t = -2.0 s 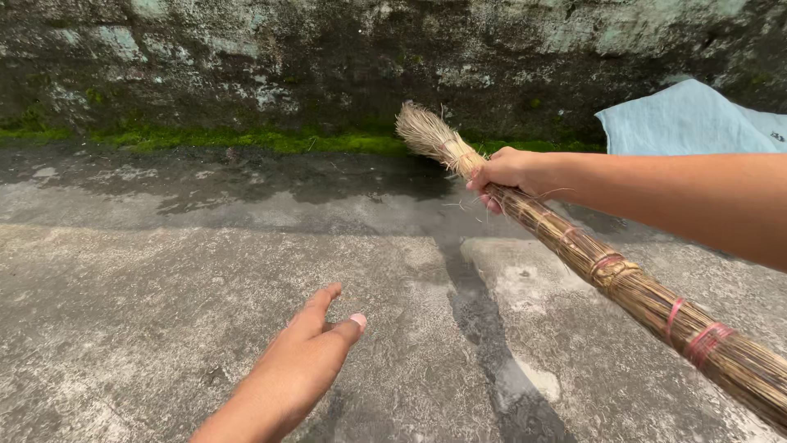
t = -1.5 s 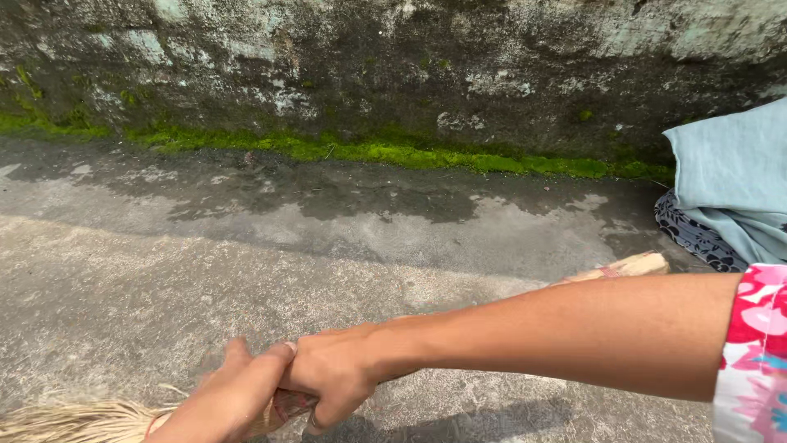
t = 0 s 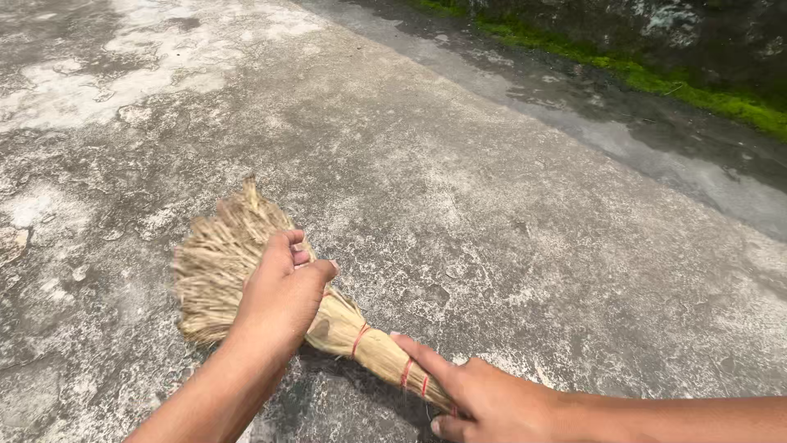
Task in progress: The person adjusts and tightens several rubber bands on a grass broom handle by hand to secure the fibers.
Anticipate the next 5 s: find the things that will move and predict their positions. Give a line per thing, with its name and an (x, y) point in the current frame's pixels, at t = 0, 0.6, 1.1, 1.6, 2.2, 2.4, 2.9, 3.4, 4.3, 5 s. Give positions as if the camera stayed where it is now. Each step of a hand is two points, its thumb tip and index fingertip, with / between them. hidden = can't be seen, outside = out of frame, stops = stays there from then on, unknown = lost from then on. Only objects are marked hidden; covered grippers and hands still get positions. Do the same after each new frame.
grass broom with red bands: (449, 400) (517, 218) (288, 404) (669, 243) outside outside (773, 230) (583, 218) (458, 115) (372, 174)
left hand: (334, 257)/(302, 233) (255, 316)/(225, 266) (237, 317)/(216, 255) (357, 274)/(377, 215) (625, 243)/(638, 191) (743, 255)/(761, 210) (678, 159)/(683, 97) (508, 122)/(496, 74) (321, 146)/(313, 89) (271, 165)/(265, 132)
right hand: (429, 420)/(390, 335) (473, 200)/(486, 184) outside/(287, 393) (628, 239)/(640, 202) outside outside (713, 220)/(744, 161) (569, 235)/(530, 175) (431, 136)/(410, 89) (353, 192)/(304, 154)

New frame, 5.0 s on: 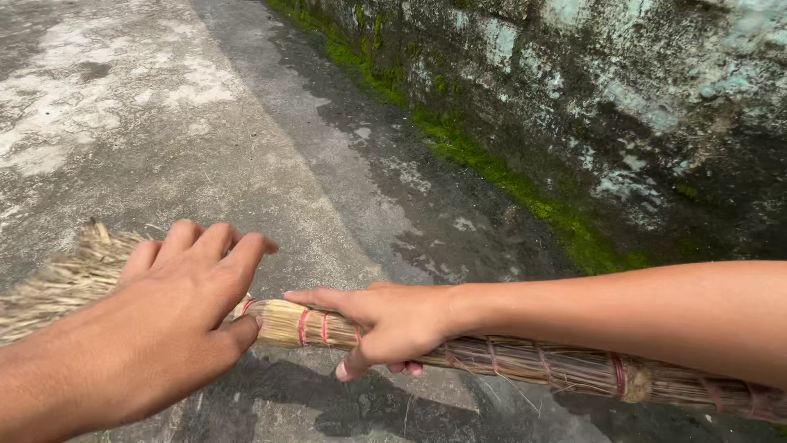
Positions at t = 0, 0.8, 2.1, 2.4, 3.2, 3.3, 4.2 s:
grass broom with red bands: (375, 338) (550, 265) (291, 281) outside (125, 348) outside outside
left hand: (249, 332)/(252, 270) (321, 240)/(324, 189) (1, 398)/(27, 314) outside outside outside unknown
right hand: (347, 376)/(297, 295) (498, 286)/(462, 206) (249, 289)/(243, 215) outside (88, 360)/(86, 275) outside outside

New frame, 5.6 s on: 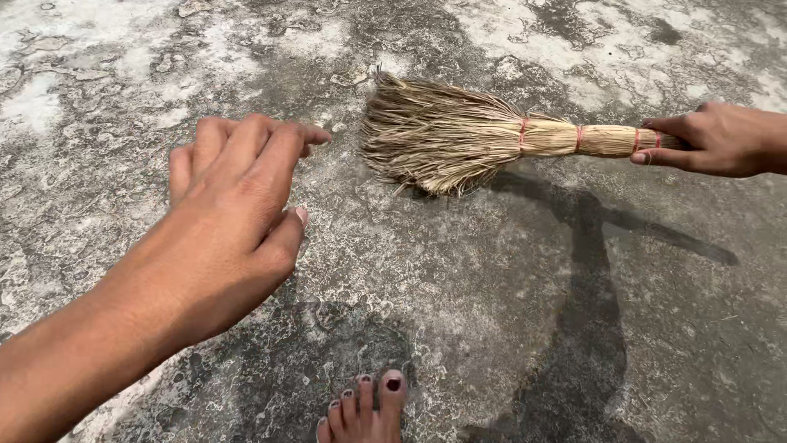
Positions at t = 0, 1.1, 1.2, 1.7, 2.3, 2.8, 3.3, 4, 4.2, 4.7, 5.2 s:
grass broom with red bands: (670, 143) (523, 279) (594, 305) (503, 206) (550, 299) (489, 193) (483, 200) (507, 147) (467, 103) (457, 39) (401, 71)
left hand: (278, 233)/(316, 152) (420, 204)/(447, 140) (454, 238)/(485, 176) (501, 210)/(505, 224) (535, 277)/(500, 294) (472, 195)/(459, 252) (463, 203)/(482, 248) outside/(272, 4) (272, 92)/(290, 103) (287, 212)/(326, 201) (341, 172)/(372, 173)
right hand: (643, 163)/(656, 128) (501, 301)/(451, 279) (568, 324)/(514, 296) (466, 175)/(470, 154) (547, 282)/(550, 289) (478, 182)/(510, 154) (468, 195)/(493, 185) (504, 166)/(448, 156) (482, 137)/(424, 137) (429, 65)/(403, 24) (371, 79)/(340, 61)

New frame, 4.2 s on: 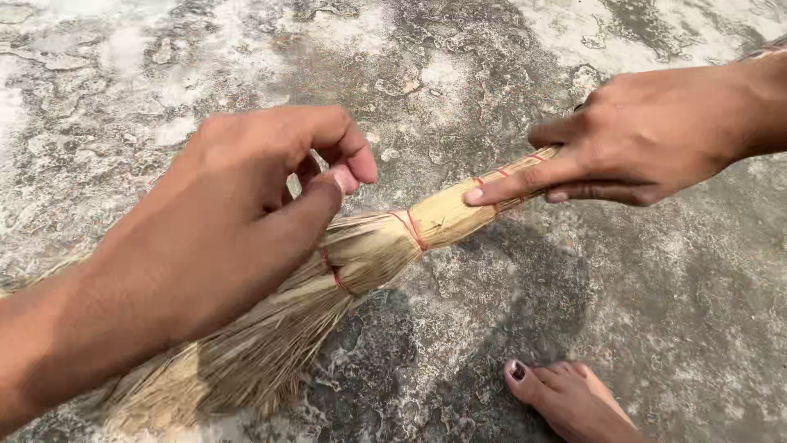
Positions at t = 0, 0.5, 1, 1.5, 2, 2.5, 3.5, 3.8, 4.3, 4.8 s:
grass broom with red bands: (553, 162) (537, 70) (460, 96) (641, 174) (547, 108) (508, 177) (476, 165) (404, 66) (299, 156) (462, 92)
left hand: (341, 169)/(360, 178) (336, 301)/(382, 282) (415, 268)/(443, 255) (423, 192)/(446, 203) (517, 74)/(509, 95) (528, 140)/(509, 181) (236, 69)/(230, 39) (193, 73)/(188, 45) (150, 48)/(146, 15) (223, 109)/(235, 80)
right hand: (566, 207)/(492, 194) (501, 100)/(470, 41) (428, 108)/(388, 77) (645, 185)/(588, 182) (522, 95)/(522, 59) (510, 146)/(496, 159) (455, 181)/(453, 178) (358, 51)/(381, 56) (286, 175)/(290, 168) (454, 109)/(449, 107)

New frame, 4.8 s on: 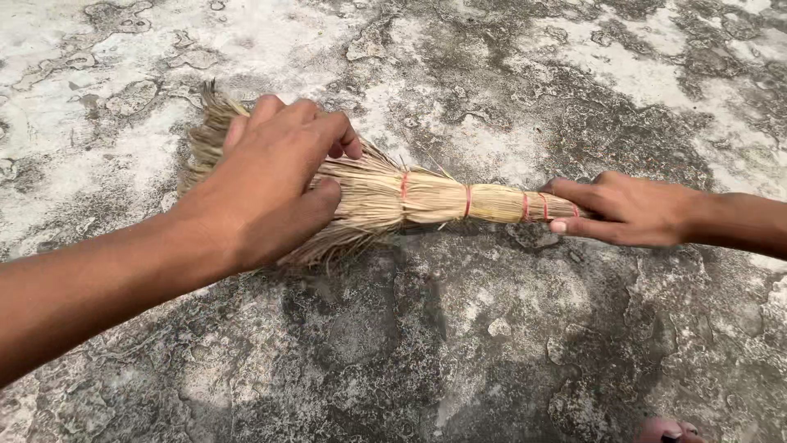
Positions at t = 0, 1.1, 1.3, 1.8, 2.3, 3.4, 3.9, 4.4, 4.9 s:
grass broom with red bands: (584, 209) (585, 243) (538, 171) (474, 134) (600, 257) (467, 205) (460, 215) (486, 156) (527, 136)
left hand: (315, 191)/(339, 160) (515, 68)/(524, 42) (460, 68)/(466, 55) (469, 68)/(455, 74) (608, 290)/(652, 301) (478, 201)/(475, 199) (496, 206)/(490, 220) (424, 91)/(433, 85) (337, 19)/(360, 12)
right hand: (566, 228)/(564, 215) (581, 252)/(563, 239) (527, 179)/(515, 173) (466, 101)/(470, 102) (745, 313)/(669, 300) (485, 176)/(498, 185) (523, 201)/(512, 221) (439, 89)/(438, 93) (477, 133)/(480, 119)

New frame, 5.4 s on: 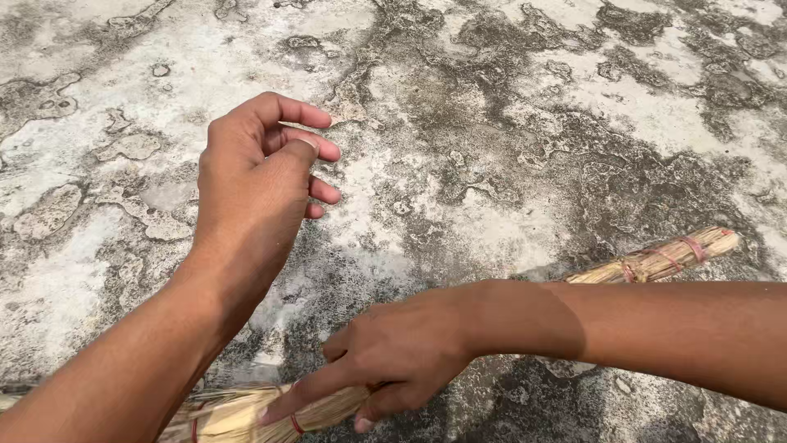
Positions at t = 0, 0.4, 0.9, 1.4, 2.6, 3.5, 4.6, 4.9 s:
grass broom with red bands: (406, 375) (491, 213) (692, 244) (524, 195) (466, 231) (491, 157) (376, 107) (456, 125)
left hand: (308, 141)/(327, 125) (343, 197)/(363, 185) (415, 189)/(427, 176) (592, 104)/(593, 164) (489, 190)/(467, 231) (191, 117)/(209, 112) (258, 95)/(271, 106) (445, 80)/(474, 110)
right hand: (354, 425)/(265, 383) (408, 190)/(401, 145) (638, 255)/(589, 216) (573, 120)/(582, 128) (495, 209)/(489, 226) (446, 193)/(454, 182) (335, 95)/(302, 27) (439, 61)/(467, 55)

